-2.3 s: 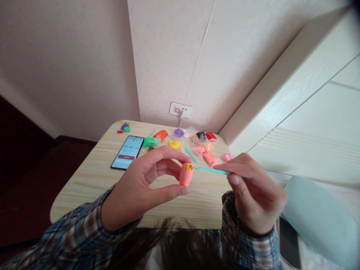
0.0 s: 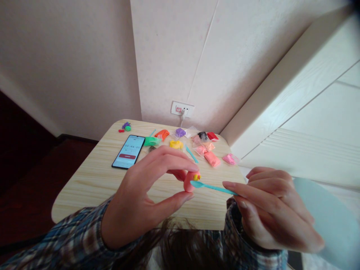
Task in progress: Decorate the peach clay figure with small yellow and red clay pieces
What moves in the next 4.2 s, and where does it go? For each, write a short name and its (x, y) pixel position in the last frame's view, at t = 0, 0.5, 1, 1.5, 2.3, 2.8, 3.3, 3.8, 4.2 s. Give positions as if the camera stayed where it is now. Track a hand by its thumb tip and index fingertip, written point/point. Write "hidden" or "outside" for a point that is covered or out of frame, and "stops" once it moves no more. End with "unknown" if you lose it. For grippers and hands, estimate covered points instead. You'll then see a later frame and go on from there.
left hand: (191, 186)/(201, 177) (193, 188)/(201, 178) (192, 187)/(201, 177) (192, 194)/(200, 177) (193, 197)/(200, 178) (194, 196)/(203, 180) (192, 194)/(202, 182) (193, 193)/(201, 183) (194, 197)/(200, 180)

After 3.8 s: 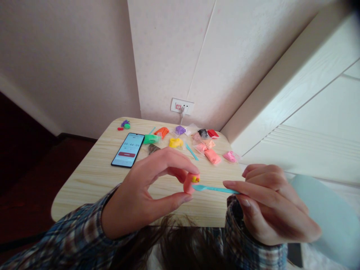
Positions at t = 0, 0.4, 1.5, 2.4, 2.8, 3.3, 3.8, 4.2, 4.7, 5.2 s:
peach clay figure: (191, 183) (190, 184) (183, 182) (180, 186) (181, 166) (177, 160) (175, 161) (175, 162) (175, 164) (166, 176)
thin teal sculpting tool: (219, 190) (217, 187) (206, 185) (199, 190) (231, 180) (202, 161) (195, 165) (194, 167) (195, 165) (192, 168)
left hand: (192, 191)/(200, 180) (194, 195)/(199, 177) (182, 184)/(190, 174) (179, 196)/(185, 182) (182, 172)/(183, 162) (178, 166)/(177, 158) (177, 166)/(177, 158) (176, 167)/(176, 159) (175, 170)/(177, 162) (164, 181)/(168, 171)
right hand: (238, 191)/(234, 182) (239, 189)/(234, 181) (225, 191)/(220, 181) (217, 197)/(209, 190) (243, 182)/(233, 178) (207, 163)/(202, 162) (203, 167)/(197, 165) (203, 171)/(196, 169) (202, 168)/(196, 167) (197, 170)/(194, 171)

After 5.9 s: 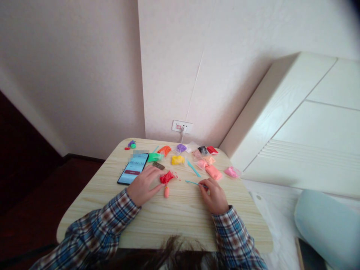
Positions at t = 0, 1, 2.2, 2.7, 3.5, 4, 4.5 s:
left hand: (163, 183)/(167, 174) (163, 180)/(167, 174) (129, 207)/(137, 201) unknown
right hand: (200, 185)/(199, 187) (231, 191)/(226, 189) (288, 245)/(285, 242) unknown

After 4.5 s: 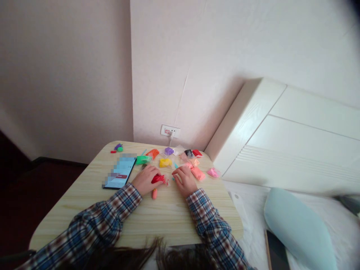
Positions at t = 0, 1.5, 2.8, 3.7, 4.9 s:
peach clay figure: (155, 194) (155, 194) (155, 175) (162, 180) (166, 192)
small red clay piece: hidden hidden hidden (172, 176) (171, 184)
left hand: (163, 182)/(161, 178) (157, 180)/(156, 170) (158, 181)/(156, 171) (164, 186)/(163, 177) (165, 187)/(168, 184)
right hand: (175, 175)/(172, 176) (172, 179)/(171, 178) (178, 173)/(177, 173) (172, 176)/(172, 175) (174, 187)/(174, 187)

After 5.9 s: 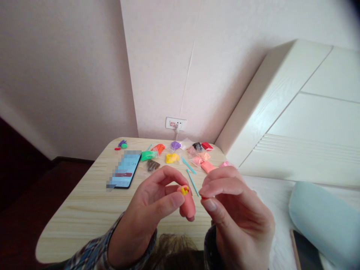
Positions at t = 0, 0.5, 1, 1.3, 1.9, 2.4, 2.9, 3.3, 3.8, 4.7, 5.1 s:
peach clay figure: (187, 202) (186, 204) (187, 206) (186, 207) (187, 203) (173, 187) (164, 189) (161, 184) (161, 187) stops
small red clay piece: (202, 198) (194, 198) (198, 198) (198, 197) (201, 202) (194, 172) (181, 179) (178, 180) (182, 187) (179, 186) (179, 185)
left hand: (188, 194)/(187, 190) (188, 196)/(185, 189) (187, 200)/(187, 193) (187, 202)/(187, 195) (187, 203)/(187, 197) (173, 182)/(175, 179) (173, 184)/(172, 183) (180, 181)/(177, 183) (182, 186)/(177, 193) (179, 183)/(174, 191) (179, 185)/(174, 191)
right hand: (202, 197)/(201, 197) (196, 197)/(192, 199) (200, 199)/(195, 199) (198, 197)/(196, 196) (200, 205)/(199, 204) (195, 174)/(195, 176) (181, 178)/(180, 178) (179, 180)/(178, 179) (183, 187)/(182, 186) (188, 187)/(186, 187) (186, 186)/(180, 185)

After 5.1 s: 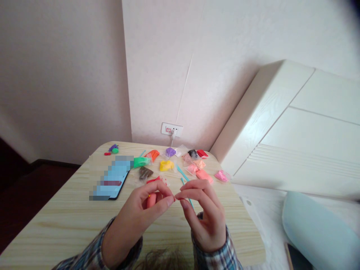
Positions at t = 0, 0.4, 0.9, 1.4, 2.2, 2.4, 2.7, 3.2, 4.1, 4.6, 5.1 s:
peach clay figure: (151, 200) (151, 201) (149, 202) (151, 199) (154, 196) (154, 197) (152, 198) (155, 202) (160, 208) (164, 213) (166, 210)
small red clay piece: (175, 198) (175, 201) (174, 201) (175, 199) (176, 195) (177, 197) (179, 197) (182, 191) (187, 190) hidden hidden
left hand: (175, 198)/(169, 205) (174, 199)/(168, 206) (172, 199)/(166, 207) (164, 197)/(166, 200) (175, 196)/(175, 198) (177, 198)/(176, 200) (176, 199)/(178, 200) (177, 205)/(184, 192) (170, 219)/(178, 189) (172, 226)/(170, 211) (175, 220)/(171, 205)
right hand: (182, 200)/(176, 199) (178, 201)/(176, 200) (181, 200)/(178, 202) (187, 185)/(187, 187) (182, 195)/(178, 196) (181, 198)/(177, 198) (185, 198)/(177, 196) (187, 194)/(179, 190) (191, 191)/(187, 192) (203, 196)/(195, 202) (205, 201)/(199, 212)

